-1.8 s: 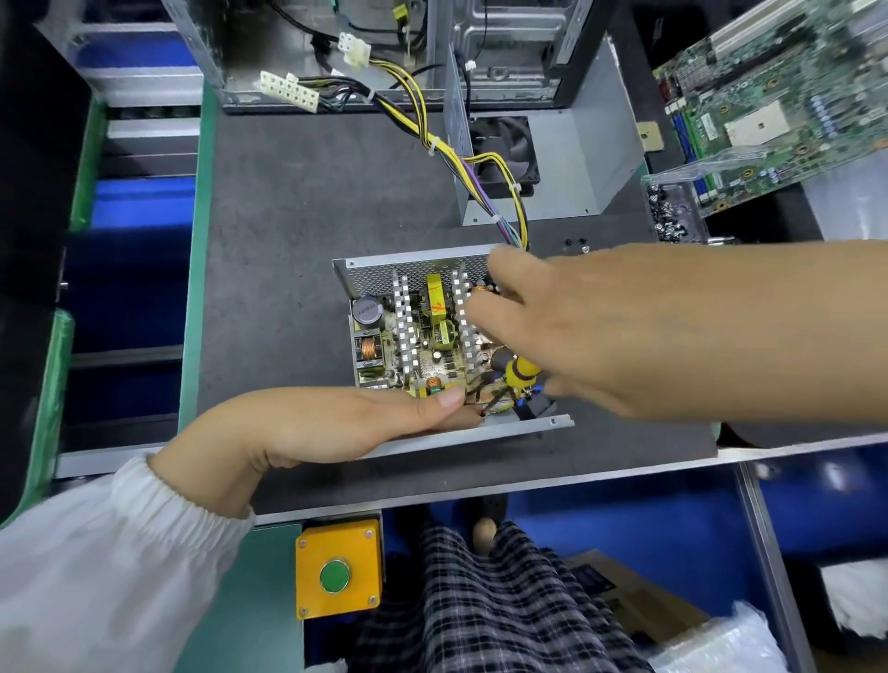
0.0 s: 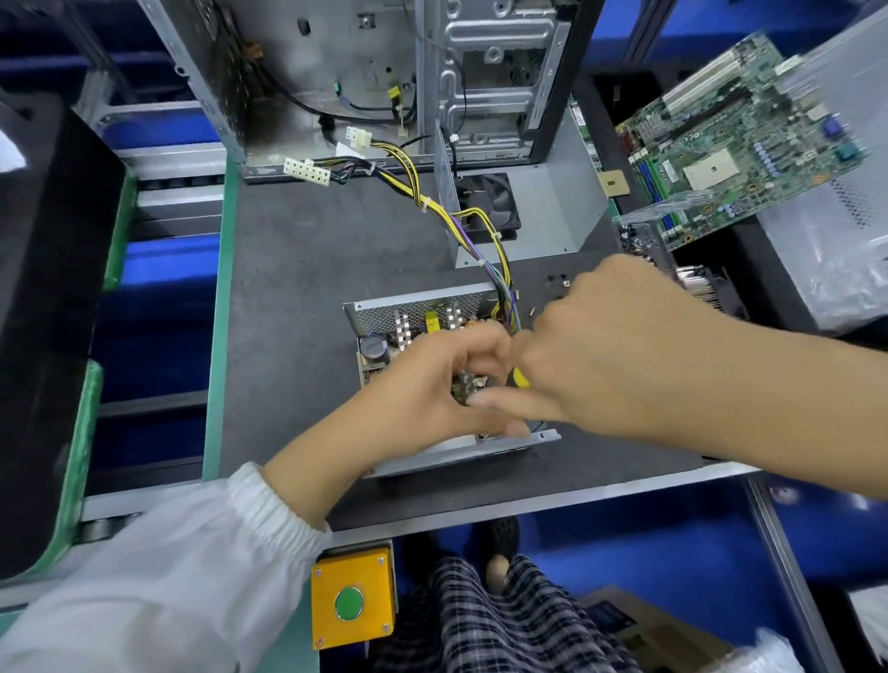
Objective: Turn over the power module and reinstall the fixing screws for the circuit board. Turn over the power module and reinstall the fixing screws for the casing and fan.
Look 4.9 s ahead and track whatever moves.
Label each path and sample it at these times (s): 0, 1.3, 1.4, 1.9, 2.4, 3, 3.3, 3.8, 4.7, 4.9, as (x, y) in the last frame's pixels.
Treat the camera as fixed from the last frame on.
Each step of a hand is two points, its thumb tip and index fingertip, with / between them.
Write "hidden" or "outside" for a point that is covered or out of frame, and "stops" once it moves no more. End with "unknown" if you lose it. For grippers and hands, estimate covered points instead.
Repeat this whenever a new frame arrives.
silver power supply module with wires: (437, 372) (451, 379) (453, 376) (430, 356) (398, 341) (407, 356) (407, 356) (405, 351) (395, 351) (396, 352)
yellow and black screwdriver: (520, 377) (530, 394) (537, 391) (568, 235) (526, 229) (543, 239) (550, 236) (549, 233) (609, 279) (603, 285)
left hand: (526, 428)/(515, 383) (498, 456)/(469, 446) (497, 453)/(465, 448) (423, 276)/(392, 322) (408, 266)/(381, 301) (459, 278)/(457, 311) (463, 272)/(436, 319) (458, 275)/(444, 308) (456, 280)/(405, 322) (451, 275)/(414, 320)
right hand: (496, 366)/(589, 365) (498, 381)/(544, 367) (500, 371)/(565, 352) (531, 270)/(521, 285) (483, 292)/(468, 308) (488, 295)/(469, 309) (491, 293)/(484, 311) (493, 290)/(484, 306) (590, 294)/(594, 286) (585, 296)/(586, 288)

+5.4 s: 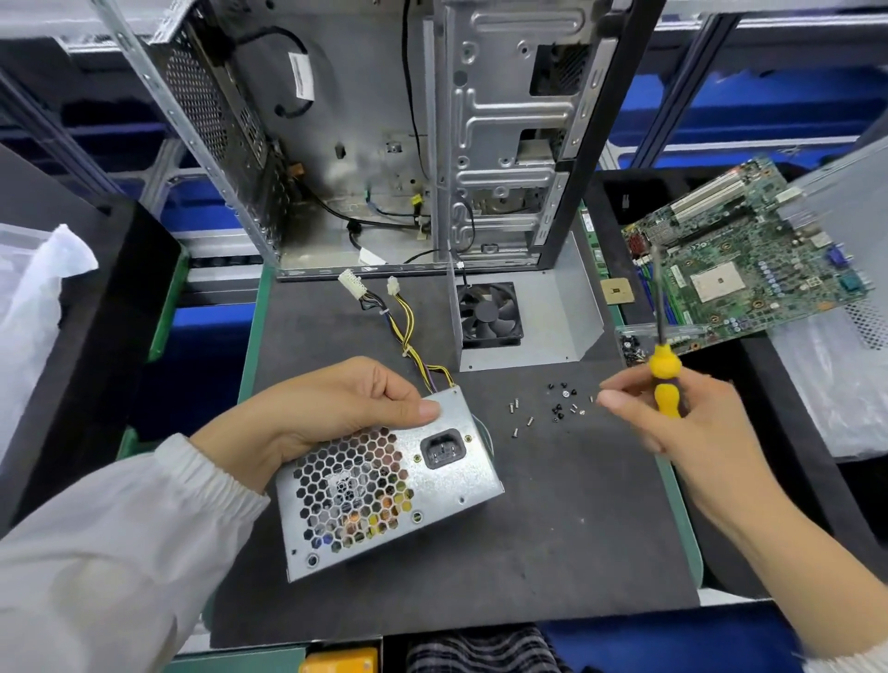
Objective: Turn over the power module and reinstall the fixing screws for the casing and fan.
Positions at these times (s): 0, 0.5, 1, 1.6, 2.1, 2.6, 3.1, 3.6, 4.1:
yellow and black screwdriver: (665, 364) (497, 454) (506, 488) (527, 509) (576, 442) (557, 384) (537, 398) (545, 397) (540, 381)
left hand: (439, 416)/(419, 444) (441, 416)/(433, 441) (439, 414)/(432, 440) (438, 415)/(430, 438) (437, 414)/(435, 435) (438, 419)/(442, 435) (437, 414)/(446, 430) (437, 418)/(441, 435) (443, 412)/(458, 396)
right hand: (601, 397)/(602, 391) (498, 431)/(471, 424) (515, 406)/(472, 423) (510, 438)/(466, 433) (526, 428)/(505, 415) (584, 407)/(575, 394) (553, 412)/(535, 380) (568, 419)/(577, 415) (566, 388)/(569, 374)

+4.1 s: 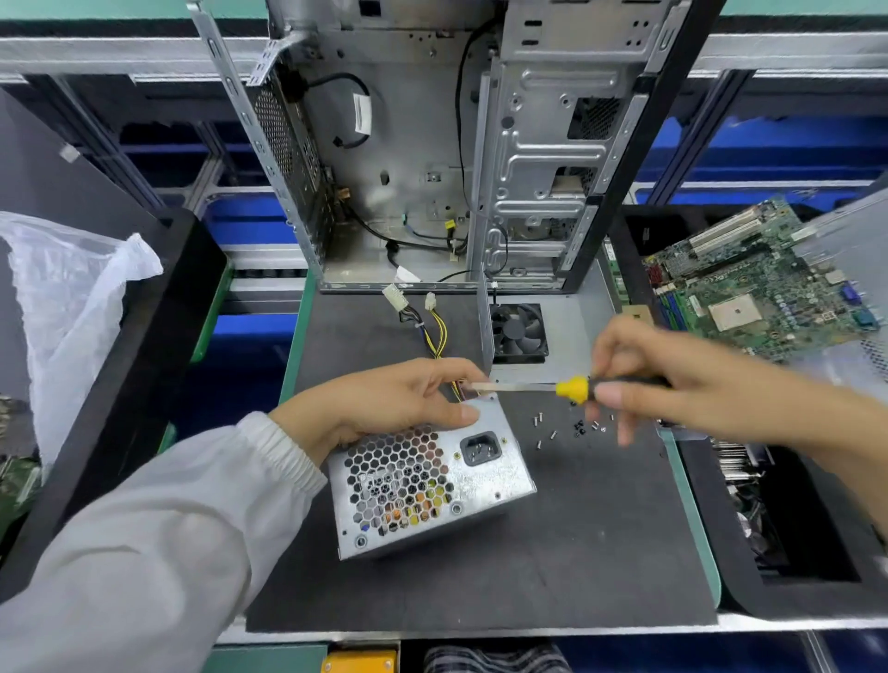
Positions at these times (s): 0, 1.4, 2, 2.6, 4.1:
yellow and black screwdriver: (573, 389) (621, 434) (541, 432) (543, 483) (547, 442)
right hand: (598, 395)/(600, 384) (597, 431)/(607, 431) (498, 434)/(501, 434) (501, 440)/(501, 436) (504, 421)/(510, 420)

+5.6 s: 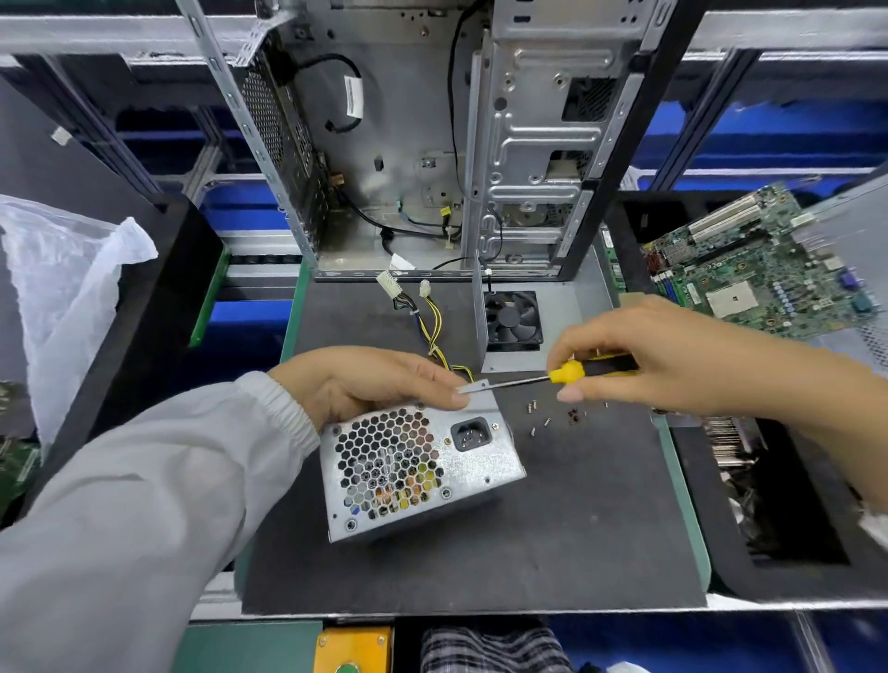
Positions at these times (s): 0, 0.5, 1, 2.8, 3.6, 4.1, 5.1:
yellow and black screwdriver: (566, 373) (585, 386) (585, 385) (553, 377) (575, 429) (594, 400) (590, 414)
left hand: (464, 410)/(480, 425) (463, 408)/(479, 425) (460, 409)/(481, 427) (464, 416)/(483, 432) (474, 423)/(482, 444) stops
right hand: (556, 398)/(557, 386) (562, 405)/(552, 375) (560, 404)/(550, 377) (539, 377)/(531, 369) (589, 421)/(567, 415) (617, 424)/(619, 409) (595, 428)/(581, 411)

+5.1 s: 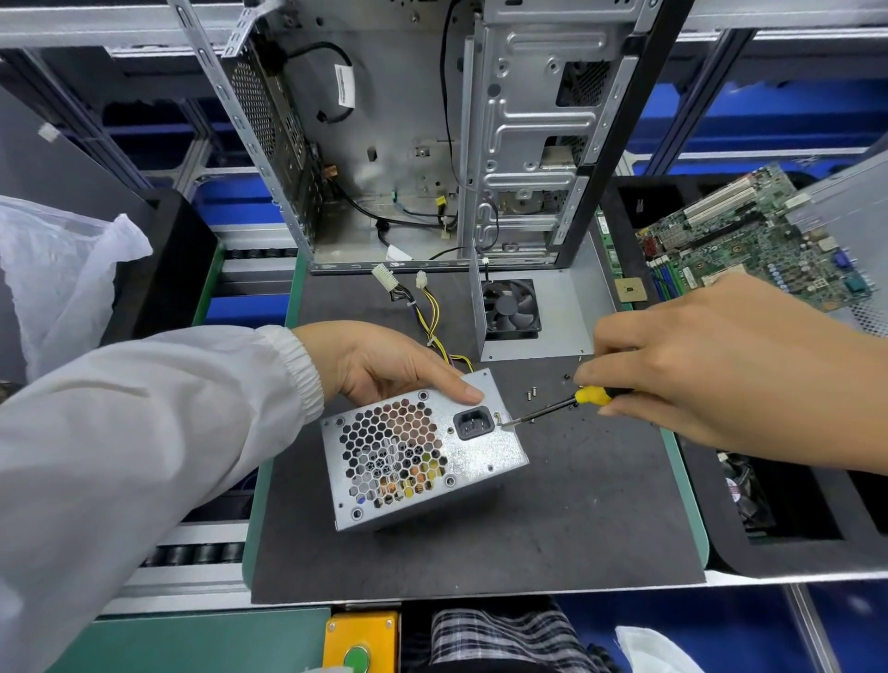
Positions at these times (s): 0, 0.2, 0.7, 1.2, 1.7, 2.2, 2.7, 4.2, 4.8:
yellow and black screwdriver: (591, 395) (590, 390) (590, 385) (591, 385) (594, 381) (592, 385) (575, 398) (651, 372) (601, 360)
left hand: (474, 405)/(484, 425) (475, 404)/(483, 425) (480, 411)/(481, 429) (488, 421)/(482, 432) (480, 428)/(478, 434) (480, 429)/(475, 434) (479, 426)/(482, 430) (476, 427)/(483, 428) (473, 410)/(484, 423)
right hand: (596, 409)/(582, 393) (603, 410)/(569, 385) (601, 406)/(588, 391) (594, 405)/(582, 386) (620, 400)/(617, 386) (614, 404)/(609, 383) (551, 419)/(555, 396) (504, 409)/(491, 403) (539, 394)/(491, 386)

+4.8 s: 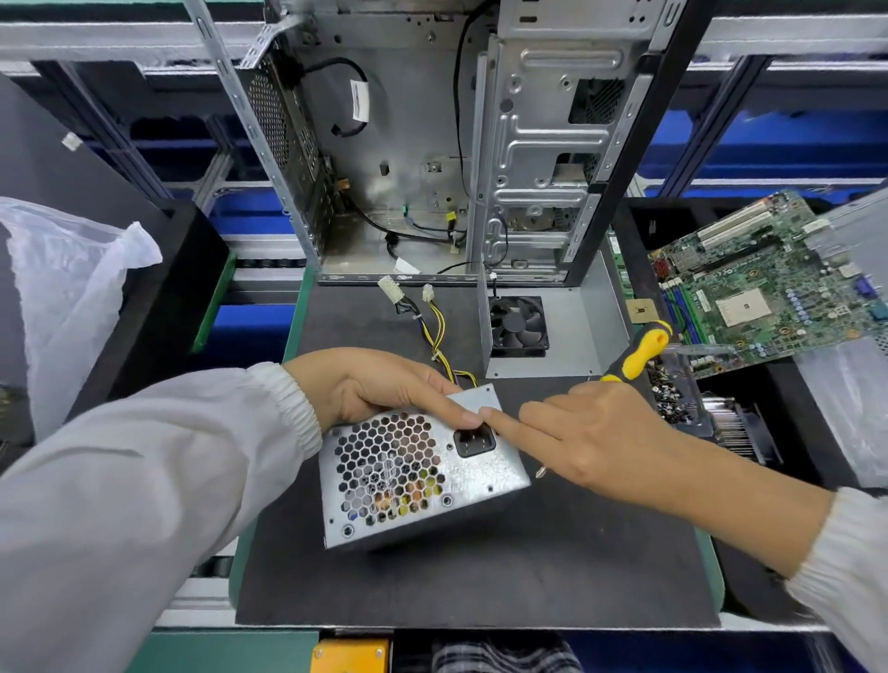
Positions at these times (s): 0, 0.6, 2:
yellow and black screwdriver: (610, 380) (595, 370) (653, 403)
right hand: (544, 413)/(495, 402) (545, 406)/(494, 402) (534, 469)/(498, 419)

